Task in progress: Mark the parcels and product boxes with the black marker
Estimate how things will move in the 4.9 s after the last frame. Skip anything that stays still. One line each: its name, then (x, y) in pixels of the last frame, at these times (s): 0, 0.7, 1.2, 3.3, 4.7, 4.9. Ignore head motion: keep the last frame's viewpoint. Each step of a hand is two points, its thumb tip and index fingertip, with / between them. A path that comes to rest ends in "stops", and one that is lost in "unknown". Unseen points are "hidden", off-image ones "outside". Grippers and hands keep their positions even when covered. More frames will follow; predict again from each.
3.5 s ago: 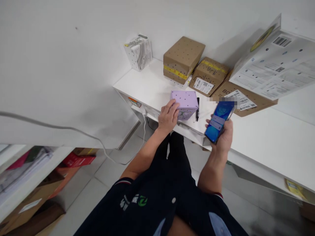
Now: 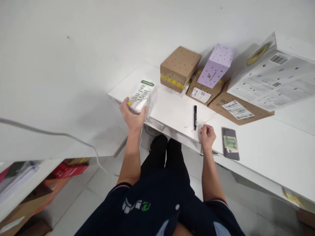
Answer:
white Super Meal box: (141, 97) (171, 117) (173, 125) (180, 127) (178, 122) (178, 123)
left hand: (144, 108)/(128, 98) (154, 116)/(151, 109) (157, 131)/(154, 117) (164, 132)/(161, 121) (165, 129)/(161, 125) (165, 131)/(161, 126)
right hand: (204, 127)/(203, 126) (191, 114)/(189, 112) (189, 132)/(192, 126) (203, 132)/(195, 129) (195, 119)/(197, 119) (195, 120)/(196, 121)

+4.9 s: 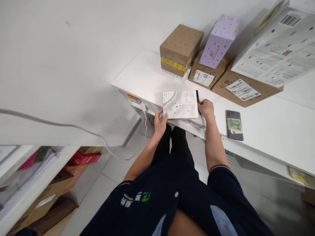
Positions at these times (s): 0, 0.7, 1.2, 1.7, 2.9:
white Super Meal box: (180, 106) (182, 105) (185, 105) stops
black marker: (198, 100) (198, 95) (193, 96) (191, 96) (212, 105)
left hand: (167, 114)/(163, 111) (175, 112)/(170, 108) (175, 112)/(175, 105) stops
right hand: (197, 104)/(199, 105) (189, 92)/(188, 91) (181, 93)/(183, 98) (180, 94)/(182, 98) (206, 107)/(210, 110)

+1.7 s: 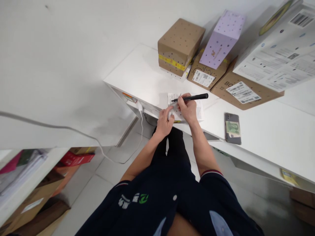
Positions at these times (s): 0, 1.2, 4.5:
smartphone: (233, 128) (233, 128) (189, 133)
black marker: (190, 98) (212, 107) (206, 106)
right hand: (179, 95)/(180, 100) (206, 109)/(209, 112) (200, 129)/(183, 124)

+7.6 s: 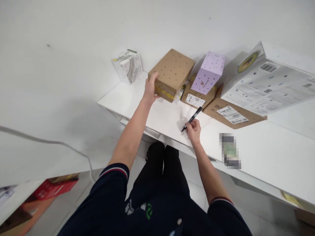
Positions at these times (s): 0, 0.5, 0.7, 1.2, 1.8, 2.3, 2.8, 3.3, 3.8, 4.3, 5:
black marker: (192, 119) (201, 120) (202, 121) (192, 114) (194, 118) (196, 122) (196, 122) (196, 122) (196, 122) (195, 119) (194, 116)
dotted cardboard box with yellow tape: hidden (167, 120) (171, 118) (169, 118) (169, 118) (167, 129) (164, 137) (167, 134) (168, 131) (171, 130) (171, 123)
right hand: (187, 123)/(191, 122) (198, 123)/(200, 123) (199, 122)/(199, 122) (190, 122)/(190, 119) (195, 127)/(189, 122) (199, 140)/(187, 136) (199, 142)/(183, 136) (200, 141)/(187, 130) (191, 147)/(190, 130) (195, 138)/(193, 127) (197, 120)/(198, 118)

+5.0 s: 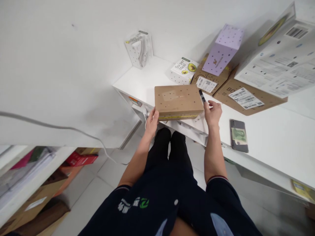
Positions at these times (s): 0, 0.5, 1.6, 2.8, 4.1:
smartphone: (239, 136) (239, 136) (239, 136) (239, 136) (226, 138)
black marker: (203, 98) (207, 99) (198, 98) (211, 108) (204, 113)
left hand: (157, 111)/(156, 107) (156, 111)/(155, 106) (173, 113)/(173, 108) (173, 111)/(173, 107) (174, 110)/(173, 105)
right hand: (205, 102)/(206, 102) (207, 107)/(208, 107) (182, 98)/(183, 102) (204, 111)/(207, 114) (232, 137)/(223, 131)

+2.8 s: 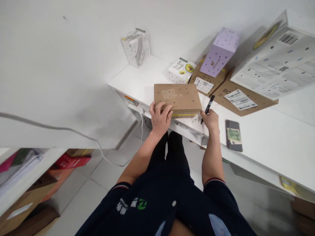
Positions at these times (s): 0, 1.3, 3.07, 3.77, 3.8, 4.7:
smartphone: (234, 136) (223, 138) (174, 126) (177, 126) (177, 126) (232, 135)
black marker: (208, 109) (202, 113) stops
right hand: (201, 111)/(204, 114) (228, 137)/(220, 131) (185, 120)/(164, 120) (186, 120)/(167, 118) (186, 120)/(168, 118) (246, 130)/(233, 135)

